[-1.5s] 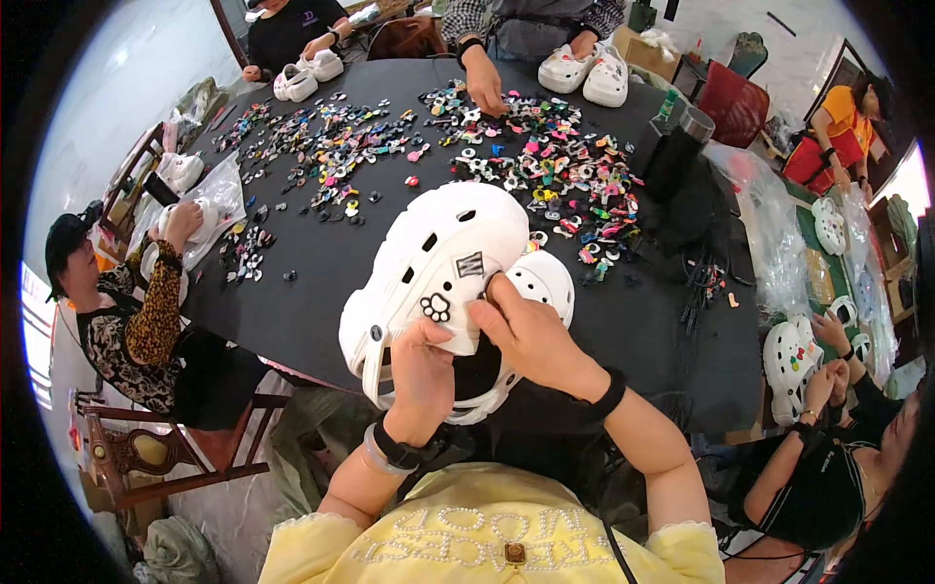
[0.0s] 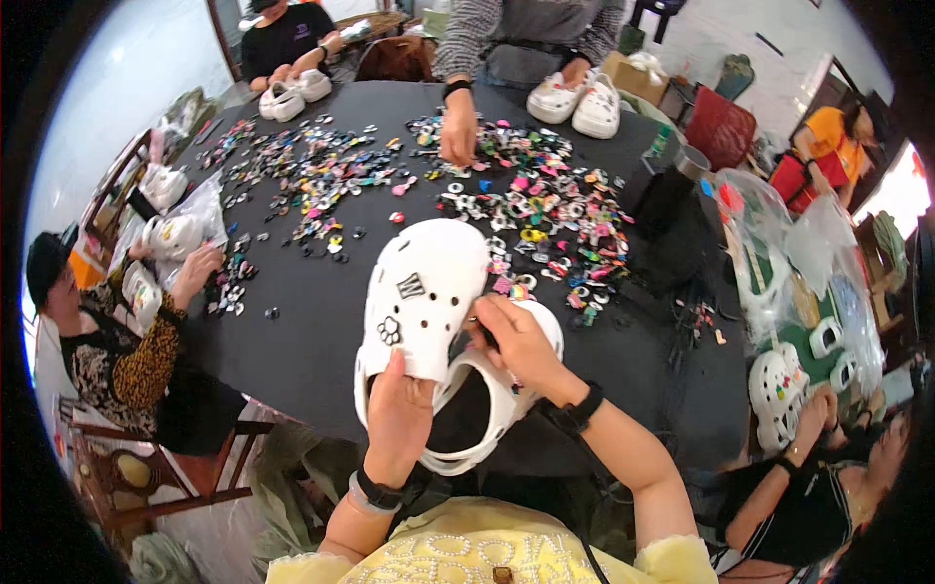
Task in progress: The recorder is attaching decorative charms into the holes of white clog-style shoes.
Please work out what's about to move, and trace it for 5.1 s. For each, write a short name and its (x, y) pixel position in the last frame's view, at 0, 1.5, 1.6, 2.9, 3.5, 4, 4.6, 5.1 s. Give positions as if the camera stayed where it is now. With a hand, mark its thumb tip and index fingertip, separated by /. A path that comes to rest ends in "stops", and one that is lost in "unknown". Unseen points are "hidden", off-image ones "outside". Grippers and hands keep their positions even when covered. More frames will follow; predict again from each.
white clog with paw, W and green charms: (421, 307) (393, 344) (394, 343) (388, 339) (406, 333) stops
left hand: (395, 353)/(411, 325) (393, 353)/(411, 346) (396, 352)/(414, 345) (379, 346)/(408, 328) (435, 344)/(449, 332) (434, 357)/(462, 332) stops
right hand: (482, 300)/(468, 324) (476, 308)/(471, 301) (464, 310)/(457, 303) (434, 312)/(444, 302) (497, 252)/(507, 286) (614, 341)/(612, 368) (622, 354)/(600, 355) (618, 357)/(599, 360)

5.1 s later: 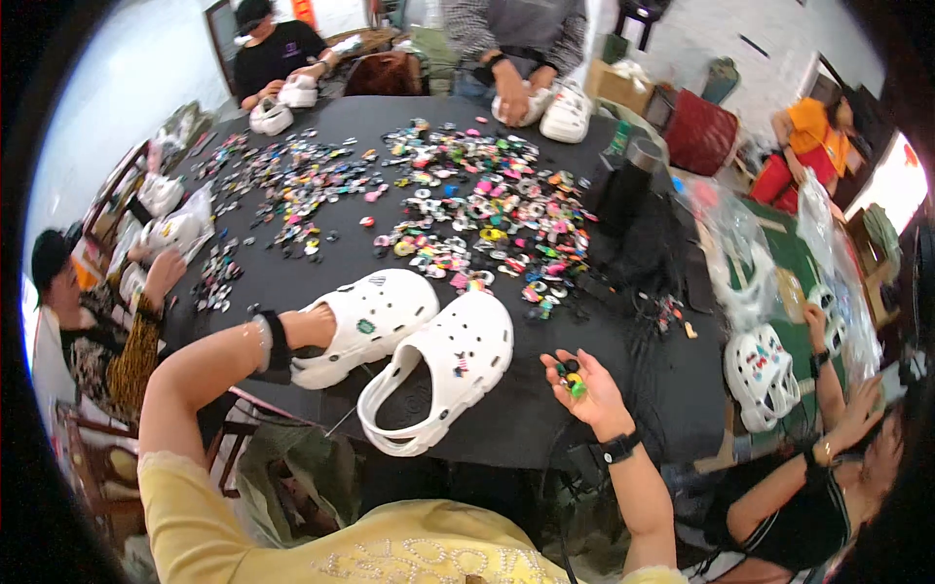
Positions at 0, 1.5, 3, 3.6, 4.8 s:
white clog with paw, W and green charms: (367, 321) (353, 345) (341, 363) stops
round green charm: (577, 388) (592, 380) (597, 339) (617, 340) (594, 365)
small yellow and black charm: (571, 377) (587, 368) hidden hidden (635, 361)
left hand: (398, 346)/(426, 319) (319, 365)/(319, 362) (395, 467)/(404, 459) (378, 457)/(385, 446) (439, 480)/(450, 470)
right hand: (581, 352)/(561, 355) (592, 346)/(576, 350) (596, 324)/(586, 317) (607, 350)/(601, 328) (627, 372)/(620, 353)

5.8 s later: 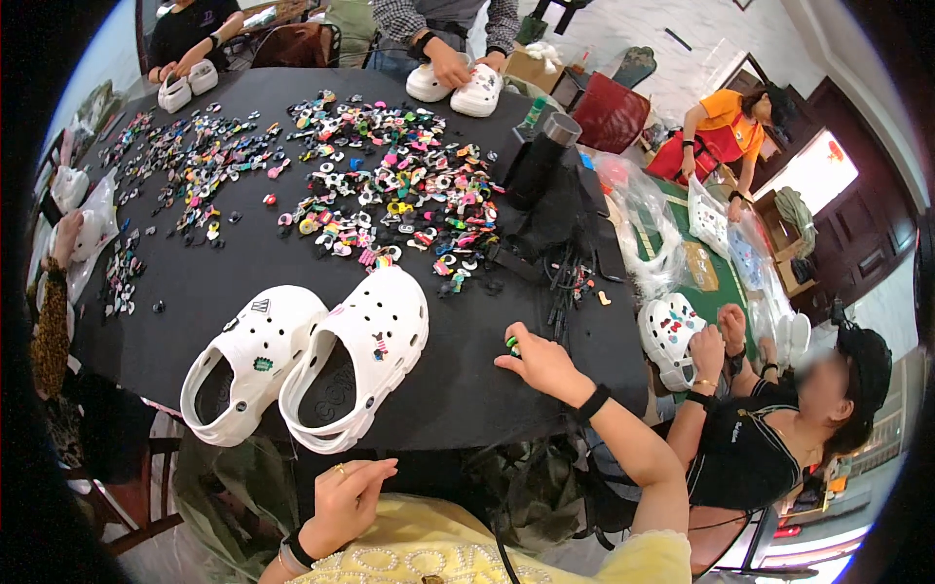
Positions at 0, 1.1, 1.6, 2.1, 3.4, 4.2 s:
round green charm: (513, 343) (488, 339) (475, 344) (475, 344) hidden hidden
small yellow and black charm: hidden (509, 337) (493, 347) stops
left hand: (380, 476)/(393, 464) (363, 475)/(373, 461) (365, 469)/(377, 457) (351, 465)/(363, 456) (323, 452)/(307, 434) (313, 424)/(302, 415)
right hand: (498, 361)/(514, 341) (496, 351)/(484, 332) (493, 368)/(495, 343) (521, 324)/(525, 320) (474, 260)/(476, 254) (594, 409)/(572, 400)

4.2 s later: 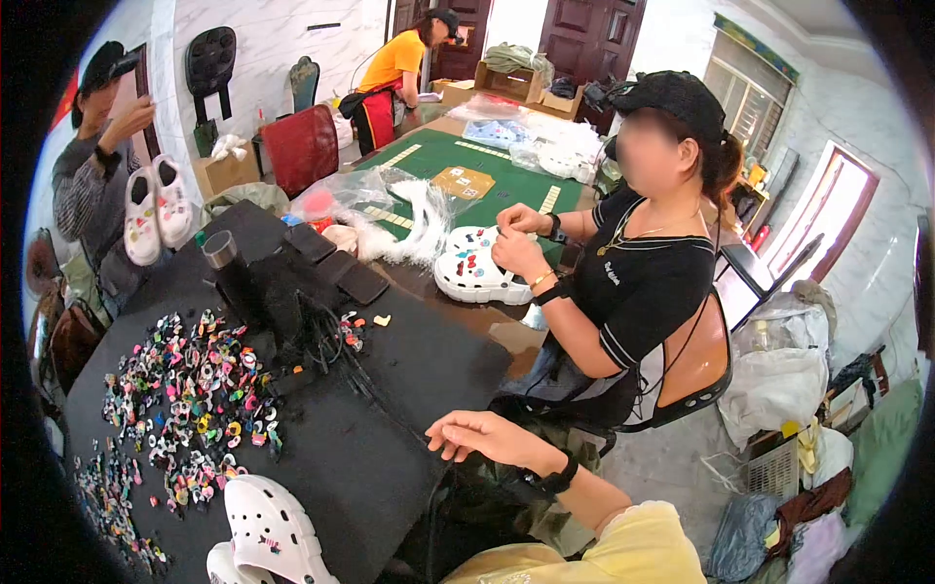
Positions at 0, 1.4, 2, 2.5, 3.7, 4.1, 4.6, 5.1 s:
white clog with paw, W and green charms: (222, 566) outside (183, 556) stops
white clog with pink cupcake charm: (275, 536) (278, 552) (269, 547) (273, 549) (251, 572) (234, 541) (237, 543) (257, 572)
left hand: outside outside outside (255, 583)/(252, 568) (278, 576)/(277, 580) (260, 566)/(269, 571) (261, 567)/(277, 577) (285, 566)/(274, 561)
right hand: (446, 428)/(428, 435) (269, 522)/(271, 466) (265, 505)/(257, 472) (271, 467)/(273, 427) (222, 458)/(214, 450) (226, 436)/(224, 433) (225, 421)/(230, 435) (257, 430)/(246, 407)

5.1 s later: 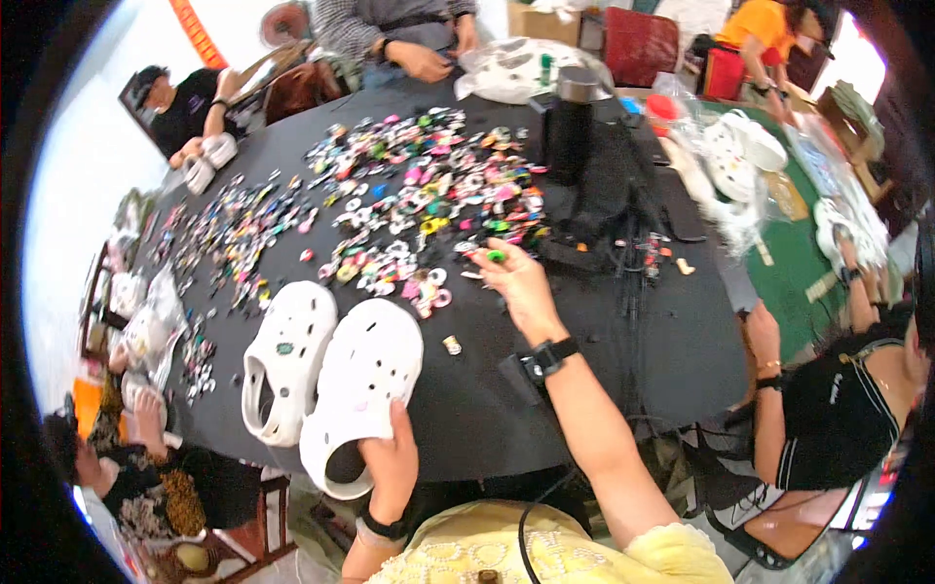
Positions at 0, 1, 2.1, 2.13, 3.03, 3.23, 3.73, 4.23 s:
white clog with pink cupcake charm: (361, 391) (376, 404) (396, 396) (396, 398) (373, 406) (375, 407) (383, 405) (396, 418)
left hand: (398, 407)/(389, 393) (393, 412)/(388, 387) (404, 449)/(414, 415) (405, 451)/(413, 413) (358, 405)/(380, 387) (359, 410)/(381, 392) (375, 419)/(388, 400) (447, 445)/(438, 424)
right hand: (485, 270)/(488, 241) (496, 257)/(497, 237) (499, 247)/(490, 245) (499, 248)/(491, 246) (515, 245)/(507, 238) (513, 257)/(507, 235) (514, 242)/(506, 236) (449, 305)/(436, 285)

